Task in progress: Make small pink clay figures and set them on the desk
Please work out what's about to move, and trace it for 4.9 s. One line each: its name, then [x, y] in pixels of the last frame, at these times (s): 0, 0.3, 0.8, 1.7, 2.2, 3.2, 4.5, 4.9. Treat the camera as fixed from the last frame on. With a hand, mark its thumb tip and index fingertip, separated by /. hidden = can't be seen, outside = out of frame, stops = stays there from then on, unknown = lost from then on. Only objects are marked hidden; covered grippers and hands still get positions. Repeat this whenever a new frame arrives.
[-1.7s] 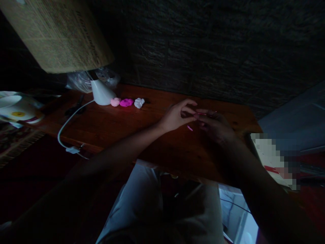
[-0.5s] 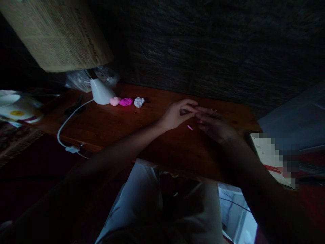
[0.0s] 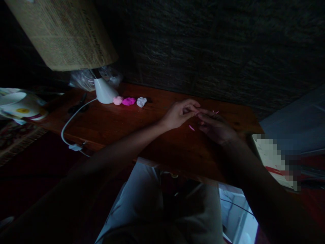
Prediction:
left hand: [198, 113]/[200, 108] [199, 114]/[198, 111] [199, 115]/[200, 115] [199, 115]/[199, 117] [199, 116]/[198, 116] [200, 113]/[199, 116] [198, 112]/[197, 118] [198, 111]/[197, 118]

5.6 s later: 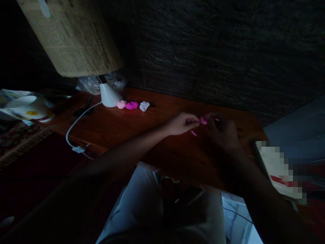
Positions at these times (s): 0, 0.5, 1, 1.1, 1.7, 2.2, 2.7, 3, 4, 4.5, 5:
small shaped pink clay piece: hidden hidden hidden hidden [208, 115] [209, 114] [206, 114] [204, 115] [200, 118] stops
thin pink clay strip: [193, 133] [194, 133] hidden hidden hidden [198, 121] [197, 116] [199, 118] hidden hidden hidden
left hand: [200, 125]/[201, 127] [195, 138]/[197, 136] [199, 130]/[200, 131] [199, 126]/[203, 126] [200, 127]/[201, 125] [202, 125]/[201, 125] [202, 122]/[197, 117] [203, 123]/[199, 120] [201, 121]/[199, 120] stops
right hand: [204, 115]/[203, 120] [204, 116]/[202, 120] [203, 115]/[203, 117] [204, 116]/[204, 116] [203, 116]/[204, 117] [205, 117]/[206, 114] [205, 115]/[206, 114] [203, 117]/[204, 115] [201, 119]/[201, 117] stops

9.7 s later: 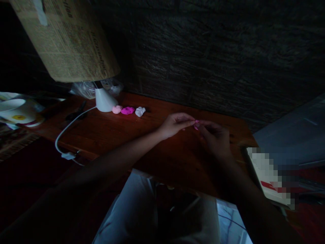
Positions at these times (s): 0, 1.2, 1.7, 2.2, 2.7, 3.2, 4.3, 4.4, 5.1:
small shaped pink clay piece: [197, 123] [197, 124] [198, 124] [199, 124] [198, 124] [199, 126] [196, 124] [194, 122] [192, 116]
left hand: [197, 123]/[195, 121] [197, 125]/[195, 123] [198, 126]/[197, 124] [199, 127]/[199, 126] [198, 130]/[198, 128] [200, 131]/[198, 128] [198, 130]/[193, 127] [197, 128]/[192, 125] [194, 122]/[189, 120]
right hand: [194, 125]/[195, 124] [195, 126]/[195, 127] [196, 125]/[196, 125] [197, 125]/[197, 124] [196, 125]/[195, 126] [231, 155]/[238, 143] [204, 120]/[204, 119] [199, 108]/[197, 113] [194, 121]/[188, 121]

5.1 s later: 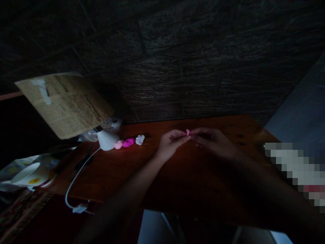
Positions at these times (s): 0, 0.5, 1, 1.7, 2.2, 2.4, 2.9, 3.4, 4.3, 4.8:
left hand: [192, 138]/[187, 137] [192, 139]/[190, 137] [189, 134]/[188, 134] [189, 136]/[188, 134] [189, 136]/[188, 134] [188, 135]/[187, 133] [190, 138]/[187, 133] [190, 139]/[188, 135] [185, 144]/[187, 137] [190, 144]/[188, 140]
right hand: [190, 137]/[186, 137] [190, 135]/[187, 136] [189, 136]/[186, 138] [189, 137]/[187, 139] [188, 137]/[187, 140] [187, 137]/[185, 139] [189, 137]/[186, 135] [191, 137]/[187, 136] [187, 144]/[185, 146] [188, 143]/[187, 144]

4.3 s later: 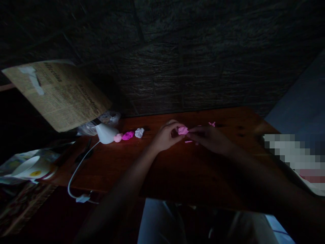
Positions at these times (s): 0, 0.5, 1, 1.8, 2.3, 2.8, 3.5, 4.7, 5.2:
pink clay lump: [183, 130] [185, 132] [185, 129] [184, 132] [186, 136] [172, 131] hidden hidden hidden
left hand: [184, 136]/[186, 129] [190, 136]/[188, 132] [187, 126]/[185, 121] [187, 129]/[187, 125] [188, 134]/[189, 131] [175, 133]/[177, 134] [192, 139]/[193, 136] [189, 131]/[191, 129] [188, 131]/[189, 132]
right hand: [187, 135]/[184, 138] [188, 134]/[187, 135] [191, 127]/[190, 128] [188, 133]/[184, 135] [197, 126]/[194, 123] [189, 127]/[190, 133] [189, 126]/[194, 134] [190, 130]/[189, 124] [189, 131]/[188, 127]

